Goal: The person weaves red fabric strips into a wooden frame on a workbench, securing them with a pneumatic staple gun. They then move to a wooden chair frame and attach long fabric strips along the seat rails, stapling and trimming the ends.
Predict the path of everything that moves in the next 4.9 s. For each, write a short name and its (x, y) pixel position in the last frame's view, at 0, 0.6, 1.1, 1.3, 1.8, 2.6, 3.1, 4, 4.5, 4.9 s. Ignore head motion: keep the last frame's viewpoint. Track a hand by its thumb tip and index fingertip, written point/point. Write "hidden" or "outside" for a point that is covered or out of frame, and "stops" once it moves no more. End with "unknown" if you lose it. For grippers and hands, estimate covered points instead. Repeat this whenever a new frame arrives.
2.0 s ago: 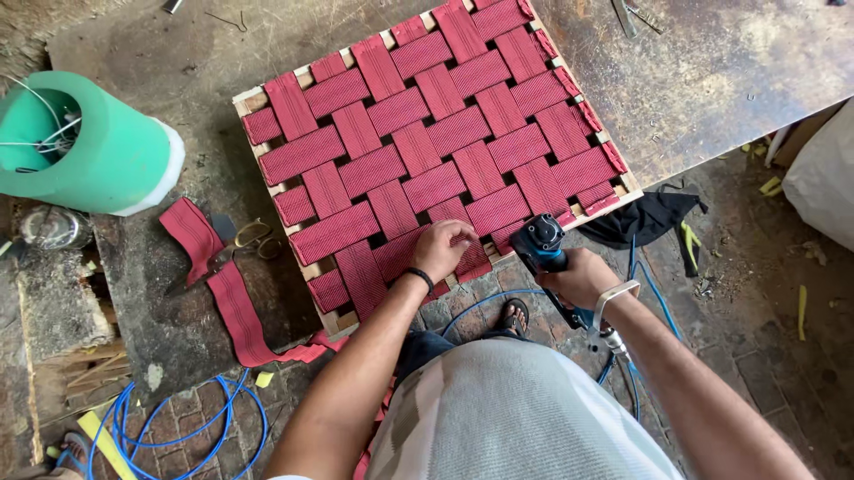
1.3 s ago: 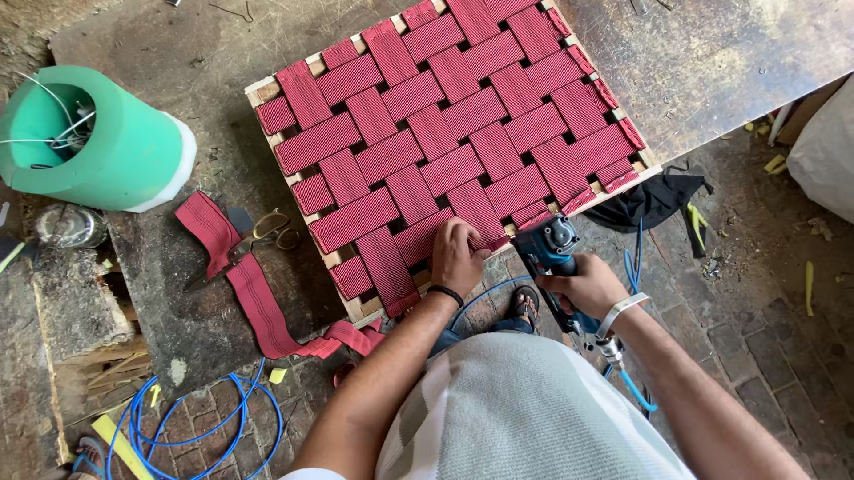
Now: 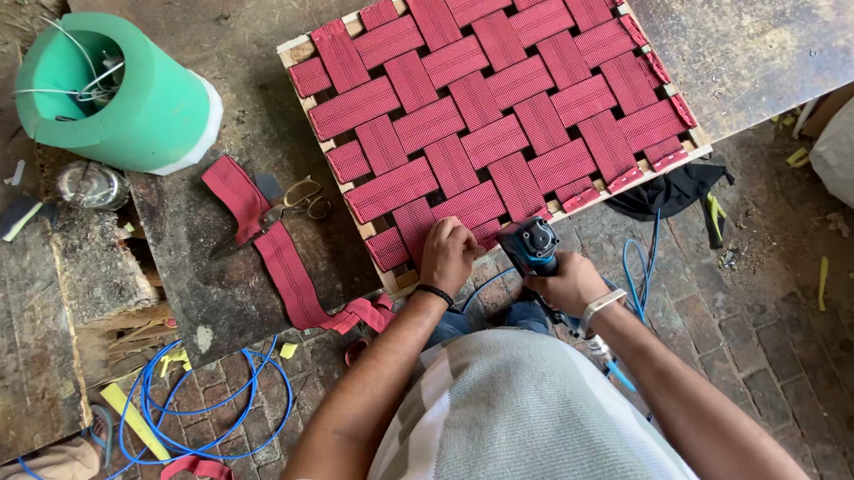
wooden frame with woven red webbing: (487, 107) (487, 107) (487, 107) (487, 107) (487, 107) (487, 107) (498, 107) (505, 94) (542, 79) (557, 69)
blue pneumatic staple gun: (540, 264) (520, 273) (490, 282) (484, 283) (476, 282) (592, 262) (696, 219) (729, 91) (717, 23) (738, 18)
left hand: (481, 246)/(469, 246) (444, 300)/(432, 273) (431, 271)/(420, 265) (404, 264)/(409, 256) (382, 266)/(398, 247) (464, 252)/(449, 225) (494, 242)/(466, 215) (594, 76)/(557, 38) (643, 115)/(595, 99) (664, 151)/(623, 136)
right hand: (529, 280)/(543, 283) (505, 296)/(519, 295) (479, 309)/(494, 306) (474, 310)/(493, 309) (461, 316)/(478, 314) (579, 285)/(603, 299) (698, 246)/(721, 255) (752, 105)/(752, 70) (731, 43)/(722, 7) (718, 37)/(713, 21)

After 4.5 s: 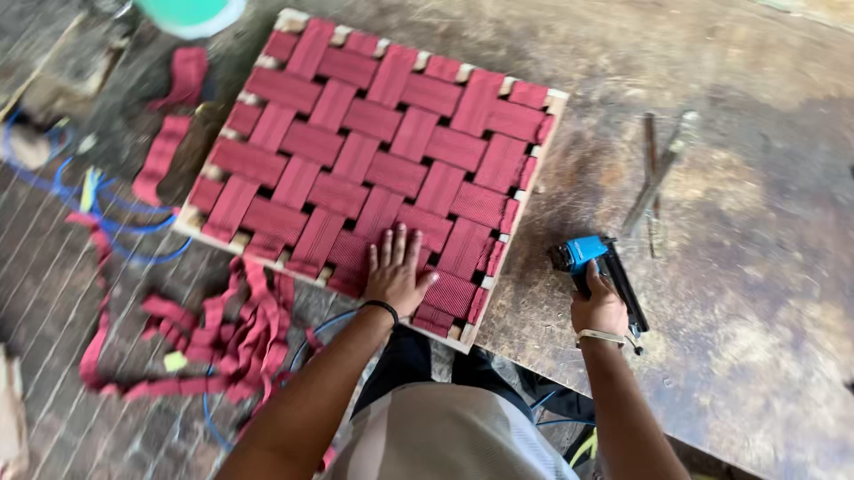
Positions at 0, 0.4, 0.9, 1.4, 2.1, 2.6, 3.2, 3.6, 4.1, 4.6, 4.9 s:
wooden frame with woven red webbing: (374, 176) (386, 179) (385, 178) (383, 172) (400, 157) (348, 193) (136, 366) (21, 455) outside outside outside
left hand: (437, 273)/(416, 228) (416, 310)/(401, 271) (343, 335)/(319, 301) (288, 290)/(291, 279) (305, 367)/(307, 365) (278, 357)/(300, 354) outside outside outside outside outside
right hand: (573, 294)/(589, 261) (549, 275)/(554, 260) (388, 291)/(391, 242) (365, 235)/(386, 199) (345, 163)/(370, 105) (340, 234)/(336, 170) outside outside outside outside outside

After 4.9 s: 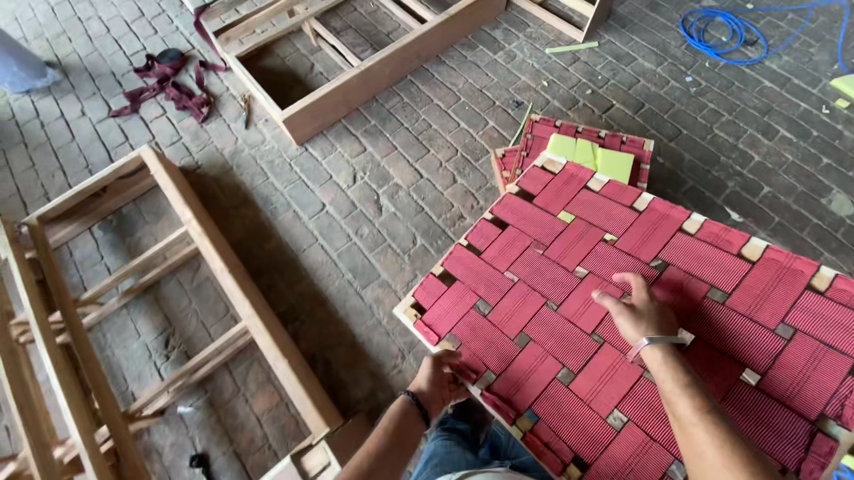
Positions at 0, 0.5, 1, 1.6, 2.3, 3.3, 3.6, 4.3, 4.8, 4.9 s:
wooden frame with woven red webbing: (627, 333) (642, 216) (586, 182) stops
left hand: (455, 352)/(465, 363) (511, 231)/(515, 233) (509, 209)/(511, 213) (556, 200)/(555, 191) (636, 444)/(643, 454) outside outside outside outside outside
right hand: (595, 295)/(619, 278) (656, 140)/(664, 151) (595, 179)/(595, 180) (545, 218)/(539, 212) (586, 419)/(594, 424) outside outside outside outside outside

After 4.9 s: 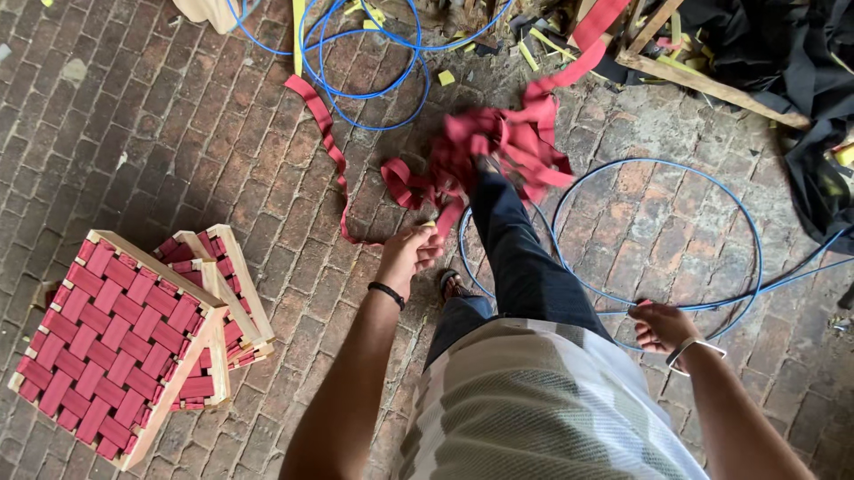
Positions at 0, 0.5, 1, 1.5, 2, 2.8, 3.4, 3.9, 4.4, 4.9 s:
blue pneumatic staple gun: hidden hidden outside outside outside outside outside outside outside (592, 109)
large brass-handled scissors: hidden hidden outside outside outside outside outside outside (676, 34) (594, 268)
left hand: (426, 232)/(434, 232) (439, 210)/(447, 212) (739, 118)/(736, 127) outside outside outside outside outside (642, 61)/(645, 69) (563, 255)/(562, 261)
right hand: (633, 313)/(633, 316) (620, 262)/(618, 263) outside/(852, 203) outside outside outside outside outside outside (603, 132)/(613, 118)

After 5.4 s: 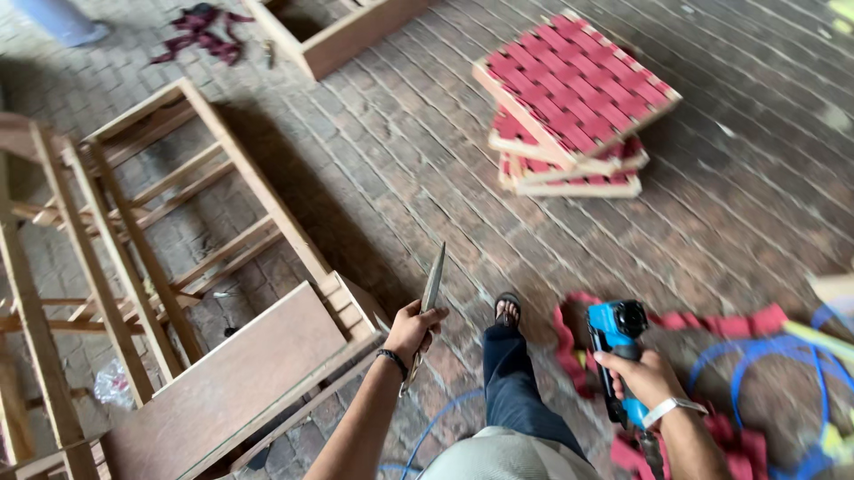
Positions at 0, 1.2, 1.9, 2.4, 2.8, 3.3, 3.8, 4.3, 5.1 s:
blue pneumatic staple gun: (621, 349) outside outside outside outside (265, 6) (264, 6) outside outside
large brass-handled scissors: (426, 313) (242, 27) outside outside outside (267, 7) (263, 14) stops
left hand: (443, 311)/(438, 316) (253, 22)/(251, 30) outside outside outside (264, 6)/outside outside outside outside
right hand: (600, 355)/(608, 366) outside outside outside outside (266, 1)/(271, 5) (264, 1)/(269, 5) outside outside

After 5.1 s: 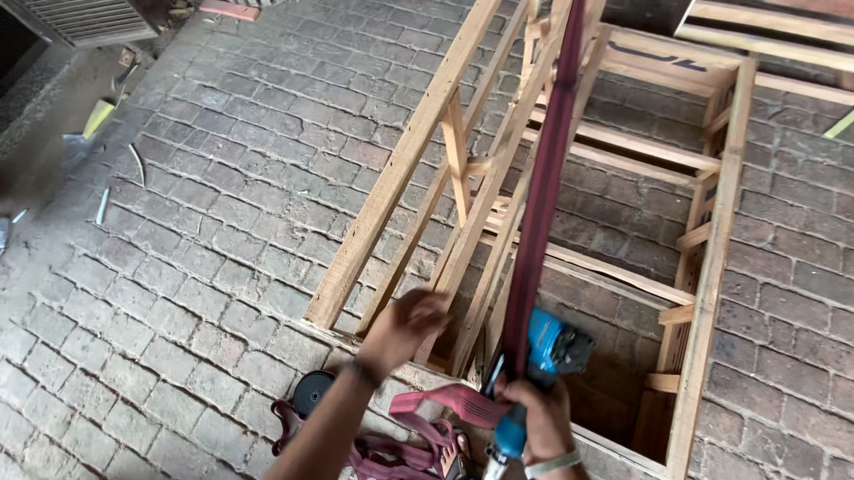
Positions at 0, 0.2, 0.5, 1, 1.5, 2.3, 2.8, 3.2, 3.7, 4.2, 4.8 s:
blue pneumatic staple gun: (540, 367) (493, 421) outside outside (367, 381) (344, 405) (340, 412) (348, 439) (329, 414) (328, 411) (315, 401)
long maroon webbing strap: (544, 187) (509, 225) (451, 306) (402, 315) (357, 307) (370, 281) (358, 292) (364, 283) (373, 277) (371, 278) (378, 272)
left hand: (440, 318)/(447, 304) (477, 227)/(490, 233) (487, 199)/(504, 207) (398, 370)/(394, 381) (300, 455)/(293, 477) (359, 343)/(363, 360) (337, 364)/(335, 383) (337, 360)/(335, 373) (340, 344)/(344, 350) (337, 347)/(342, 349) (336, 340)/(343, 341)
right hand: (507, 387)/(505, 374) (462, 452)/(460, 436) outside outside (332, 378)/(350, 379) (314, 390)/(319, 395) (313, 405)/(320, 400) (321, 437)/(331, 435) (299, 416)/(320, 392) (296, 410)/(319, 388) (285, 398)/(302, 393)

